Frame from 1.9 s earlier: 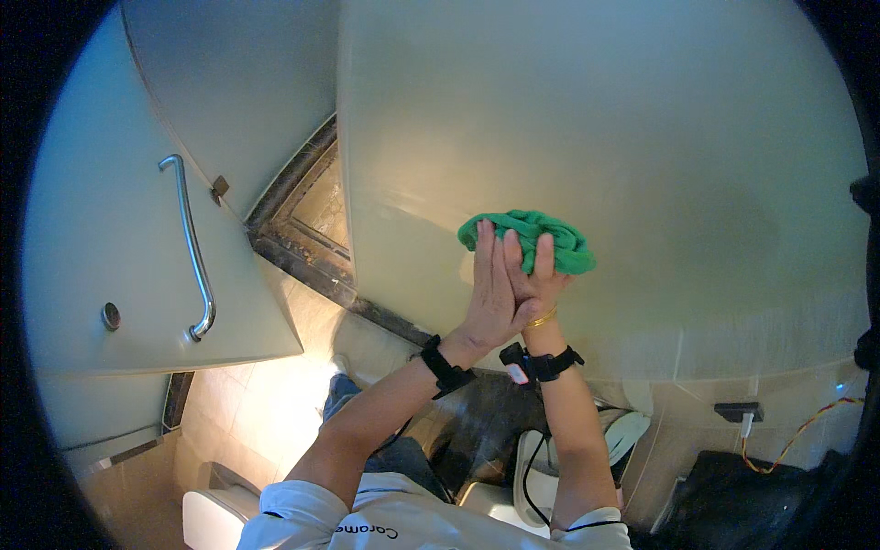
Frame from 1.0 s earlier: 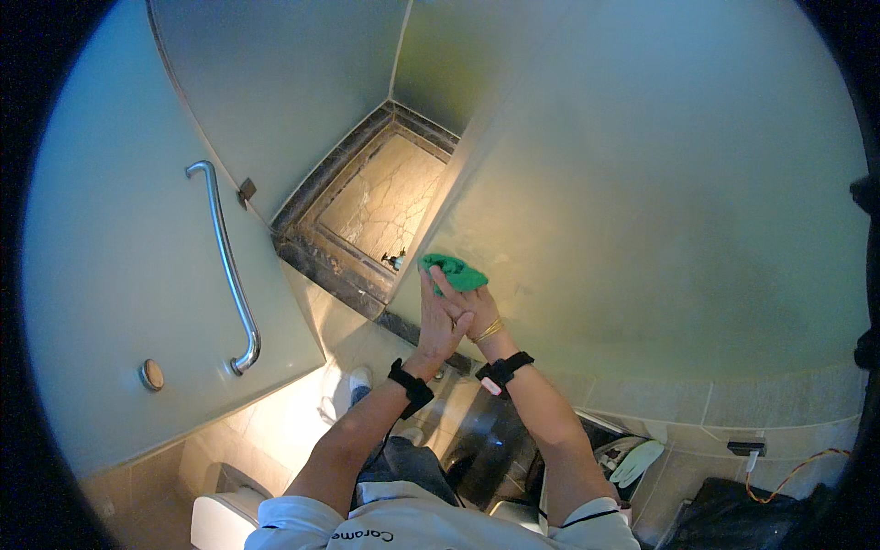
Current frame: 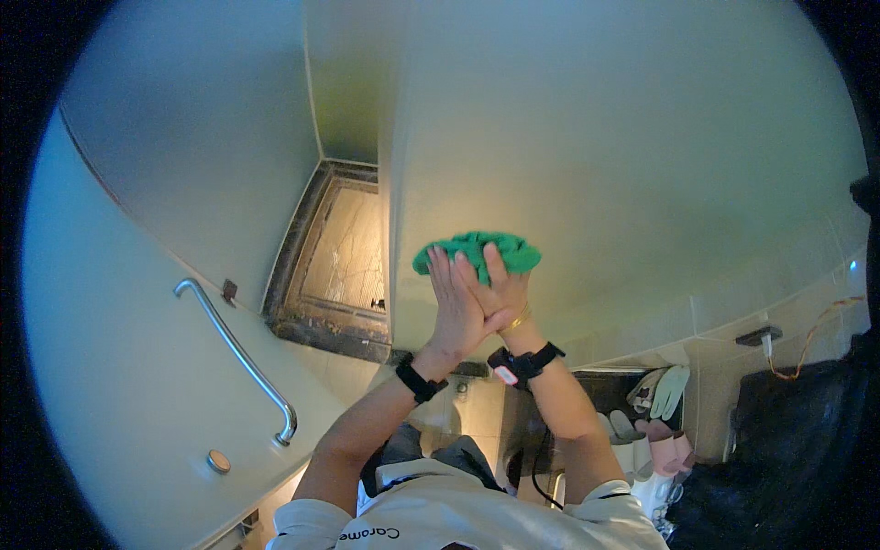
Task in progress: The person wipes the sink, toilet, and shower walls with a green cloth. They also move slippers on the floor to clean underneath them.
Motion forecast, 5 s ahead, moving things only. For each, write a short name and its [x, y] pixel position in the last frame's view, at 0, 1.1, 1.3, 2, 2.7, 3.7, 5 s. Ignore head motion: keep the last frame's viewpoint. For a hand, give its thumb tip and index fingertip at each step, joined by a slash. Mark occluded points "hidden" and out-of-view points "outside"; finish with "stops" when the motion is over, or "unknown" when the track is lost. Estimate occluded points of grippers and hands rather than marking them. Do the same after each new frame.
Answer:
green cloth: [478, 253] [716, 223] [717, 220] [517, 104] [641, 272] [490, 296] [569, 321]
left hand: [514, 310]/[457, 255] [705, 292]/[738, 237] [712, 285]/[745, 232] [568, 201]/[457, 100] [635, 322]/[648, 278] [511, 332]/[478, 294] [563, 355]/[569, 326]
right hand: [468, 280]/[457, 259] [709, 243]/[736, 238] [702, 234]/[732, 228] [473, 154]/[465, 106] [609, 270]/[639, 259] [478, 317]/[477, 299] [560, 323]/[574, 318]

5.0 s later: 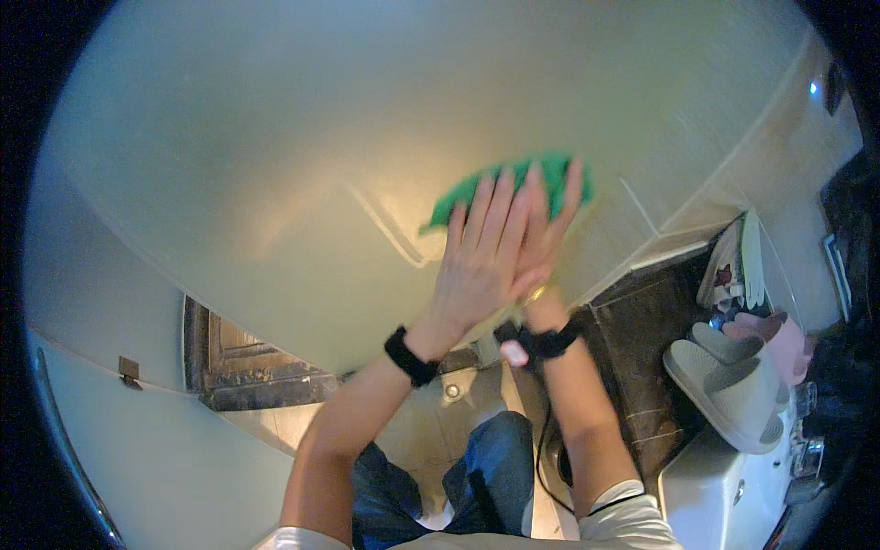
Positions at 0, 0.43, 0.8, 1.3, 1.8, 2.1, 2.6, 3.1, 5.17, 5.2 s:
green cloth: [512, 187] [507, 230] [472, 266] [404, 283] [328, 264] [258, 265] [310, 326] [365, 295] [323, 337] [313, 342]
left hand: [541, 271]/[513, 192] [521, 292]/[520, 236] [491, 318]/[476, 269] [432, 327]/[393, 282] [383, 319]/[313, 267] [319, 314]/[238, 265] [348, 353]/[291, 335] [408, 329]/[356, 305] [343, 371]/[313, 350] [335, 373]/[311, 353]
right hand: [498, 206]/[518, 174] [491, 242]/[526, 226] [460, 277]/[485, 258] [394, 297]/[396, 286] [332, 284]/[317, 270] [264, 290]/[237, 270] [322, 346]/[299, 341] [365, 316]/[355, 309] [327, 363]/[304, 361] [320, 366]/[296, 363]

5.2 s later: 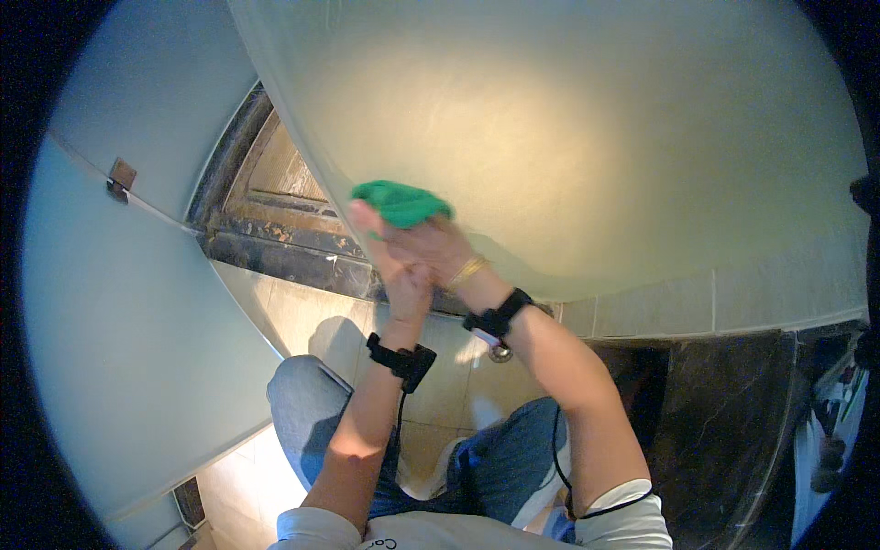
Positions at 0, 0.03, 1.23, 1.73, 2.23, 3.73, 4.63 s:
green cloth: [401, 203] [380, 205] [451, 253] [419, 267] [589, 287] [523, 310] [403, 334]
left hand: [412, 267]/[373, 219] [396, 265]/[366, 222] [466, 298]/[423, 268] [421, 290]/[430, 283] [598, 347]/[577, 287] [506, 331]/[495, 313] [394, 330]/[394, 324]
right hand: [385, 247]/[352, 226] [371, 247]/[338, 225] [443, 285]/[417, 267] [424, 291]/[407, 277] [569, 311]/[582, 292] [526, 320]/[533, 298] [410, 338]/[403, 309]

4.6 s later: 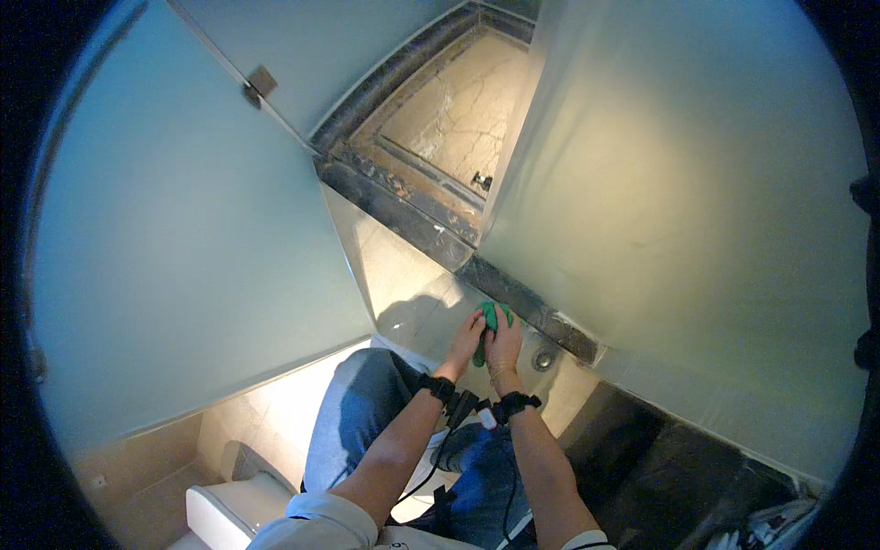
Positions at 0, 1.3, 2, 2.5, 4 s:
green cloth: [491, 323] hidden hidden [182, 341] [201, 156]

